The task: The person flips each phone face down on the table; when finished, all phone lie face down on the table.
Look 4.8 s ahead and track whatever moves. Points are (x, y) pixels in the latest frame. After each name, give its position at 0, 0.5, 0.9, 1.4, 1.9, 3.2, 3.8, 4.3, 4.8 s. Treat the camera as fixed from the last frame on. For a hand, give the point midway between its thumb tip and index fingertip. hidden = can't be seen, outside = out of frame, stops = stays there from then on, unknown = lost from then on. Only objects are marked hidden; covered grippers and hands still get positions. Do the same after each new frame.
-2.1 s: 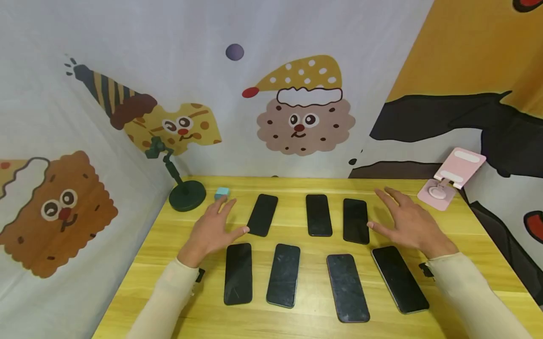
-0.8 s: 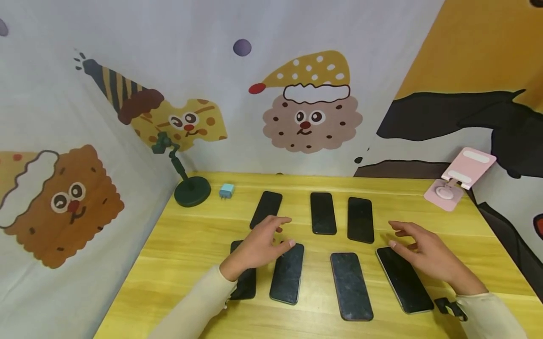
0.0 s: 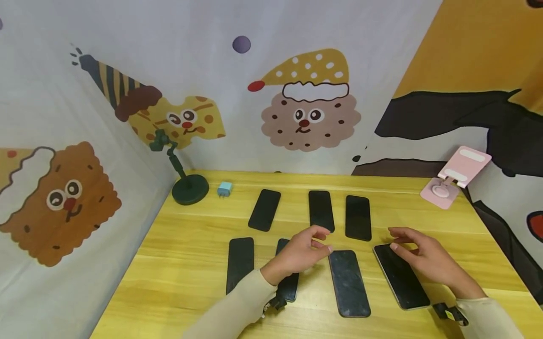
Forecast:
white smartphone: (401, 276) (401, 276) (401, 276) (401, 277) (403, 276) (405, 276) (410, 272) (412, 271) (409, 276)
left hand: (335, 243) (365, 258) (379, 261) (384, 264) (382, 261) (400, 260) (394, 256) (393, 257) (392, 262)
right hand: (393, 239) (403, 252) (410, 258) (410, 260) (404, 260) (399, 258) (417, 254) (416, 250) (411, 257)

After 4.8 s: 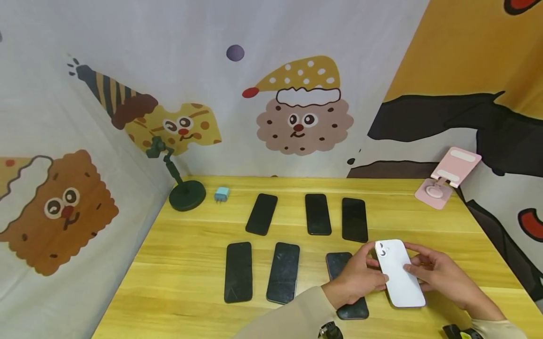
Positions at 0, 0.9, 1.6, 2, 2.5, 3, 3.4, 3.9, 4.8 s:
white smartphone: (400, 273) (401, 280) (400, 281) (398, 261) stops
pink smartphone: (351, 305) (351, 305) (351, 305) (351, 305) (351, 305) (348, 288) (345, 284) (346, 281) (356, 281)
left hand: (388, 262) (391, 270) (388, 266) (377, 268) (352, 269) (339, 269) (335, 263) (337, 261) (352, 263)
right hand: (407, 257) (406, 264) (406, 264) (396, 261) (372, 262) (363, 263) (361, 259) (355, 260) (353, 259)

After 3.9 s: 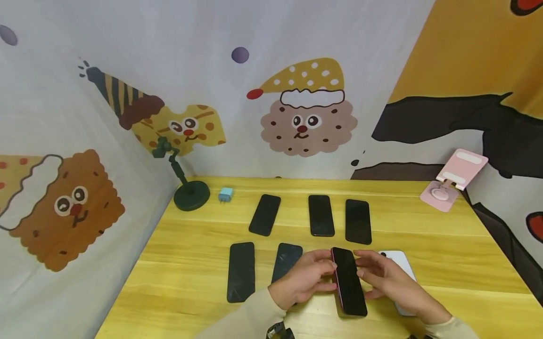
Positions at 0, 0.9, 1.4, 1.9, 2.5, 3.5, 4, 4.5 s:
pink smartphone: (349, 282) (359, 284) (363, 285) (361, 277) (358, 274) (359, 282) (359, 282) (352, 267)
left hand: (340, 263) (355, 265) (355, 265) (344, 262) (340, 259) (345, 260) (341, 260) (337, 263)

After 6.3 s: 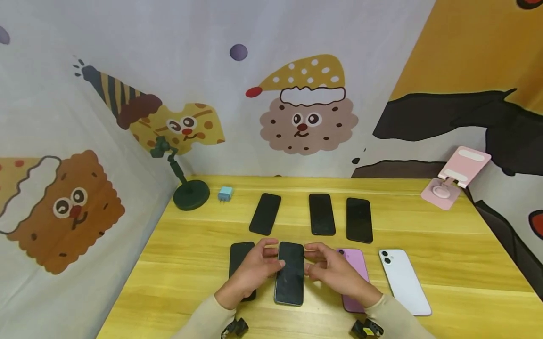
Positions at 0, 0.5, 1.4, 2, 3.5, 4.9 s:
light blue smartphone: (290, 273) (293, 272) (303, 274) (309, 276) (308, 275) (307, 281)
left hand: (283, 252) (288, 253) (306, 257) (303, 258) (299, 263) (299, 265)

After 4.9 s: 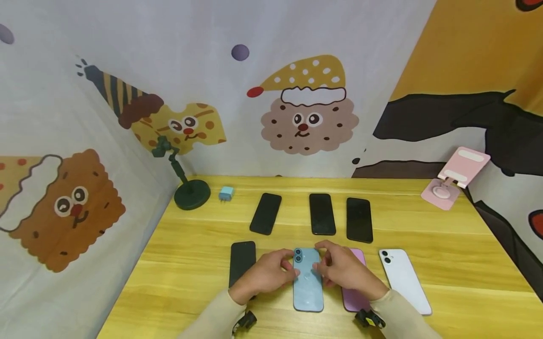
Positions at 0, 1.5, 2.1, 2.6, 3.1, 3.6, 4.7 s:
black smartphone: (242, 263) (242, 263) (244, 270) (242, 267) (250, 265) (255, 265) (260, 265)
left hand: (299, 265) (238, 254) (232, 253) (233, 251) (245, 248) (256, 247) (252, 247)
right hand: (314, 258) (262, 251) (253, 255) (253, 256) (254, 252) (257, 243) (263, 244)

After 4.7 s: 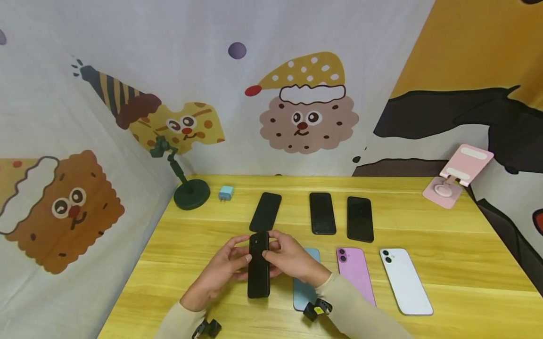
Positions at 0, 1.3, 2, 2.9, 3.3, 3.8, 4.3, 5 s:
black smartphone: (259, 266) (259, 274) (261, 277) (262, 278) (264, 285) stops
left hand: (252, 247) (254, 257) (254, 259) (257, 256) (272, 246) (297, 233) (321, 216) (344, 211)
right hand: (262, 244) (268, 256) (269, 258) (273, 254) (286, 239) (319, 227) (344, 214) (363, 206)

